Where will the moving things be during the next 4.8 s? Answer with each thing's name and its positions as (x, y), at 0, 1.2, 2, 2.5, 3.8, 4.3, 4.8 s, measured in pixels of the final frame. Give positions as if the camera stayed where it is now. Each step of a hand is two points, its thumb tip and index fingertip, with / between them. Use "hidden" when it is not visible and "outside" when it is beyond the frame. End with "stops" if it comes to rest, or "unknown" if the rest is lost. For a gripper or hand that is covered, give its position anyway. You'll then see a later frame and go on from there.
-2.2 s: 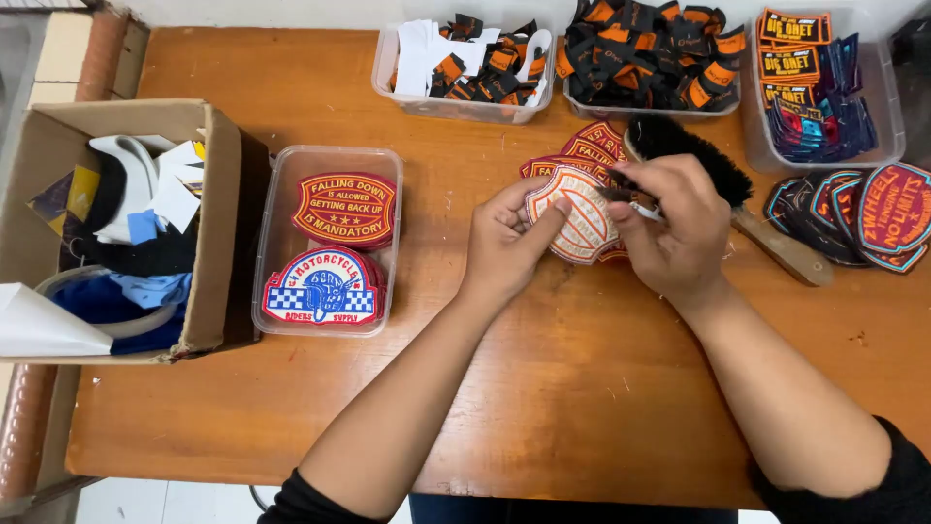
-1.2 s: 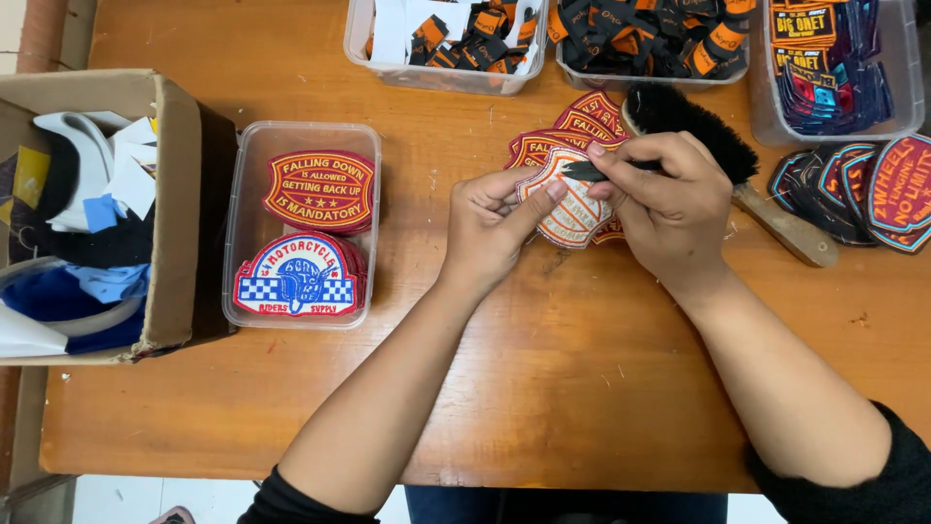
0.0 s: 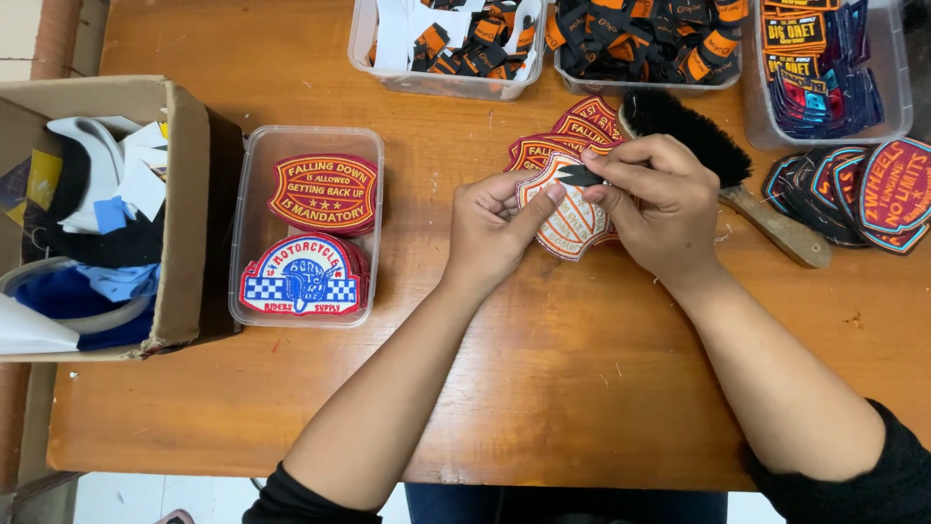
embroidered patch with white and orange back: (566, 208) (566, 216) (572, 216) (571, 218) (545, 179) (544, 183) (553, 188)
small black thread snips: (591, 176) (589, 182) (652, 161) (682, 146) (644, 181) (645, 187) (646, 177)
left hand: (562, 189)/(564, 172) (564, 190)/(567, 176) (569, 204)/(569, 177) (570, 206)/(571, 181) (560, 170)/(552, 171) (566, 172)/(558, 172) (564, 180)/(554, 179)
right hand: (584, 180)/(587, 161) (578, 183)/(581, 170) (633, 146)/(627, 126) (656, 130)/(634, 159) (601, 161)/(604, 145) (591, 172)/(598, 160) (609, 163)/(602, 160)

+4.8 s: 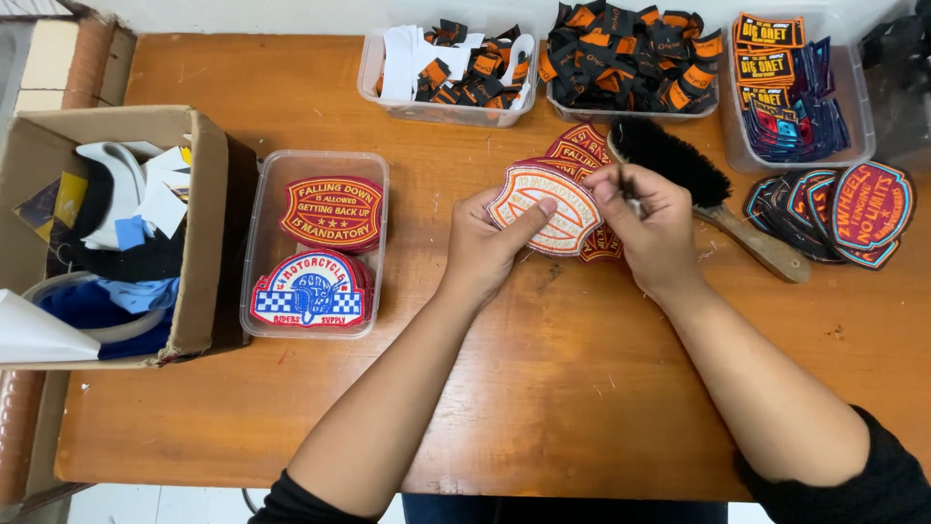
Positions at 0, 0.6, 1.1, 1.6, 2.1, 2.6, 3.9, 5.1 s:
embroidered patch with white and orange back: (544, 208) (530, 195) (523, 192) (527, 194) (528, 194) (524, 193) (533, 201) (539, 196)
small black thread snips: (630, 198) (605, 190) (592, 189) (594, 189) (590, 191) (598, 193) (585, 198) (579, 197)
left hand: (554, 201)/(545, 201) (542, 184)/(531, 180) (526, 185)/(509, 168) (535, 189)/(524, 175) (537, 185)/(538, 177) (527, 184)/(529, 172) (549, 191)/(548, 191) (544, 191)/(546, 189)
right hand: (596, 185)/(590, 183) (585, 191)/(590, 163) (579, 189)/(584, 164) (578, 189)/(586, 163) (579, 191)/(584, 171) (584, 188)/(588, 178) (575, 194)/(572, 187) (568, 198)/(570, 185)

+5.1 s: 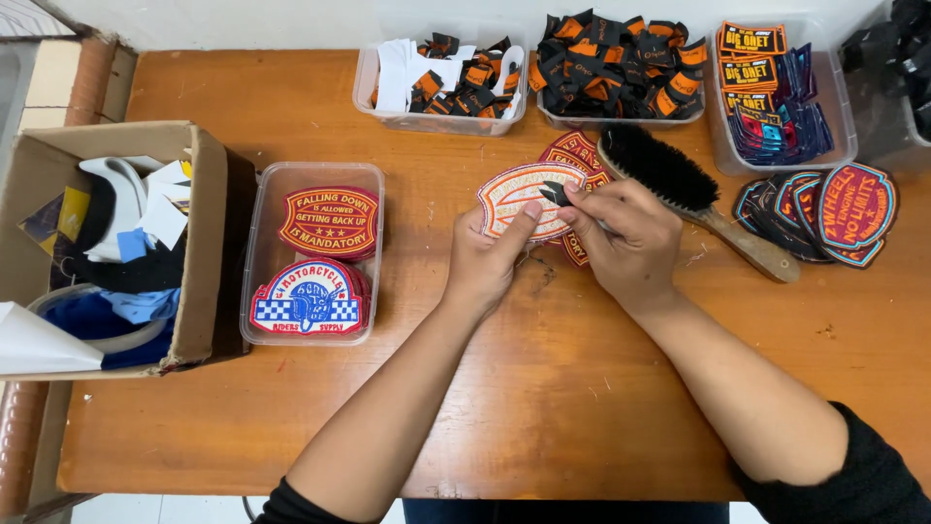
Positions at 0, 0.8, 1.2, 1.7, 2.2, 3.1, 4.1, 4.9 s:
left hand: (537, 197)/(540, 196) (537, 196)/(539, 193) (538, 198)/(538, 199) (544, 195)/(541, 201) (554, 196)/(549, 208) (546, 201)/(547, 208) (555, 199)/(552, 211) (559, 205)/(553, 201)
right hand: (561, 204)/(563, 191) (569, 202)/(568, 190) (565, 204)/(562, 197) (562, 206)/(560, 203) stops

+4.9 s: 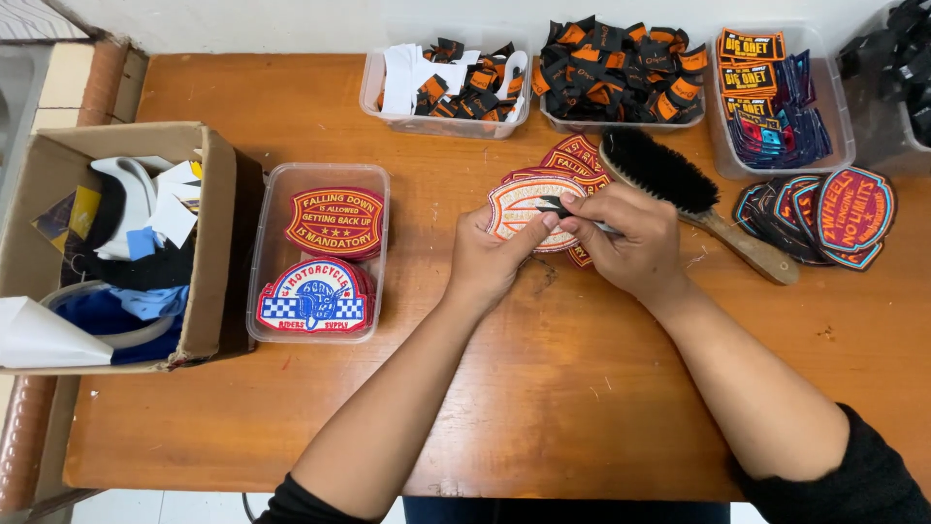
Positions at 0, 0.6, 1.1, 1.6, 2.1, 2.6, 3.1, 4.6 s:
small black thread snips: (576, 214) (574, 215) (574, 217) (567, 214) (567, 214) (576, 219) (619, 218) (663, 186)
left hand: (562, 207)/(556, 203) (558, 207)/(546, 200) (558, 208)/(542, 204) (562, 210)/(553, 210) (565, 216)/(557, 213) (573, 227)/(565, 218) (504, 180)/(553, 228) (514, 180)/(557, 190)
right hand: (562, 214)/(561, 209) (561, 216)/(561, 207) (559, 217)/(558, 216) (558, 218)/(556, 211) (559, 218)/(558, 216) (562, 218)/(566, 221) (576, 209)/(581, 199) (632, 171)/(611, 184)

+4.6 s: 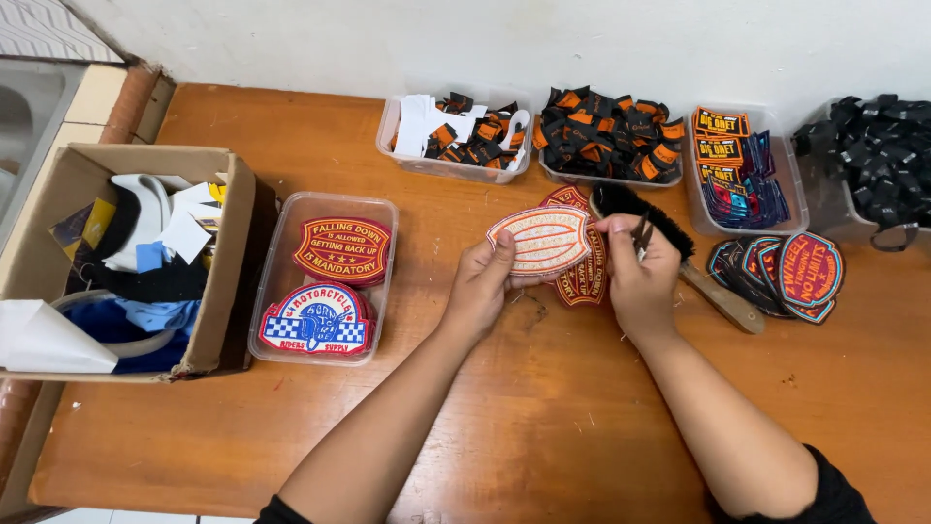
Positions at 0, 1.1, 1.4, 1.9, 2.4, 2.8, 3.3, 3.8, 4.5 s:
embroidered patch with white and orange back: (540, 242) (517, 233) (519, 233) (523, 237) (524, 238) (525, 238) (521, 235) (519, 239) (519, 243)
small black thread snips: (643, 237) (581, 245) (582, 245) (584, 243) (587, 248) (588, 246) (585, 243) (581, 247) (577, 248)
left hand: (512, 222)/(550, 234) (548, 240)/(543, 224) (547, 241)/(541, 227) (549, 248)/(544, 230) (546, 247)/(542, 232) (551, 246)/(547, 229) stops
right hand: (616, 222)/(597, 232) (569, 244)/(571, 216) (568, 244)/(571, 215) (569, 242)/(571, 216) (566, 247)/(572, 222) (569, 242)/(574, 221) (571, 241)/(574, 222) (563, 246)/(571, 229) (564, 248)/(573, 232)

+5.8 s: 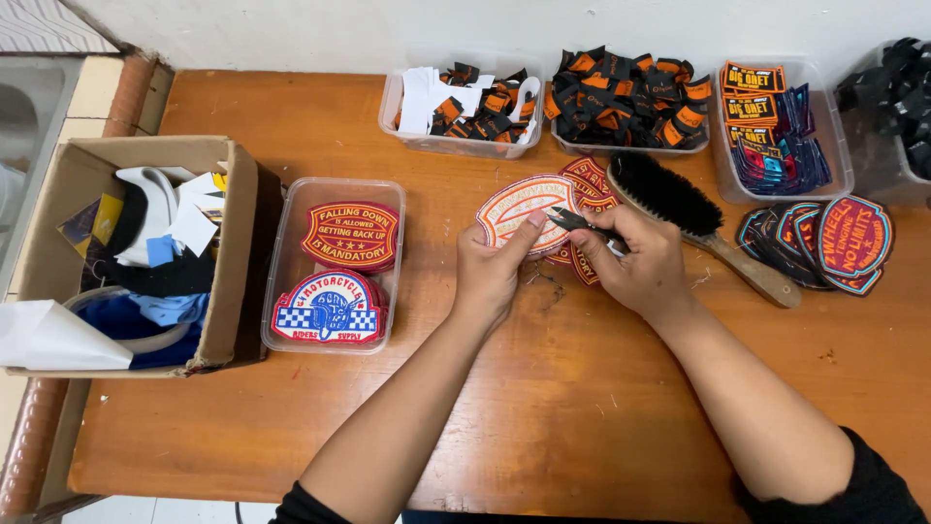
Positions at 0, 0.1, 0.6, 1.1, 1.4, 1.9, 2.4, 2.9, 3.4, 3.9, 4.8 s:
embroidered patch with white and orange back: (527, 215) (527, 215) (526, 213) (525, 214) (525, 214) (523, 213) (523, 211) (524, 212) (528, 214) (551, 223) (546, 218)
small black thread snips: (586, 229) (587, 228) (598, 226) (593, 226) (592, 226) (591, 224) (586, 230) (584, 231) (615, 219) (626, 211) (621, 220)
left hand: (543, 205)/(543, 205) (543, 206)/(542, 204) (547, 203)/(546, 203) (546, 205)/(545, 203) (550, 204)/(546, 203) (547, 204)/(544, 200) (544, 206)/(542, 199) (544, 205)/(542, 203) (538, 206)/(539, 202) (551, 212)/(569, 217) (552, 204)/(564, 209)
right hand: (575, 229)/(586, 220) (574, 228)/(584, 221) (589, 226)/(596, 221) (580, 224)/(593, 214) (578, 223)/(593, 214) (582, 227)/(592, 219) (572, 230)/(584, 223) (572, 229)/(581, 226) (608, 213)/(607, 205) (579, 227)/(608, 207) (587, 209)/(588, 211)

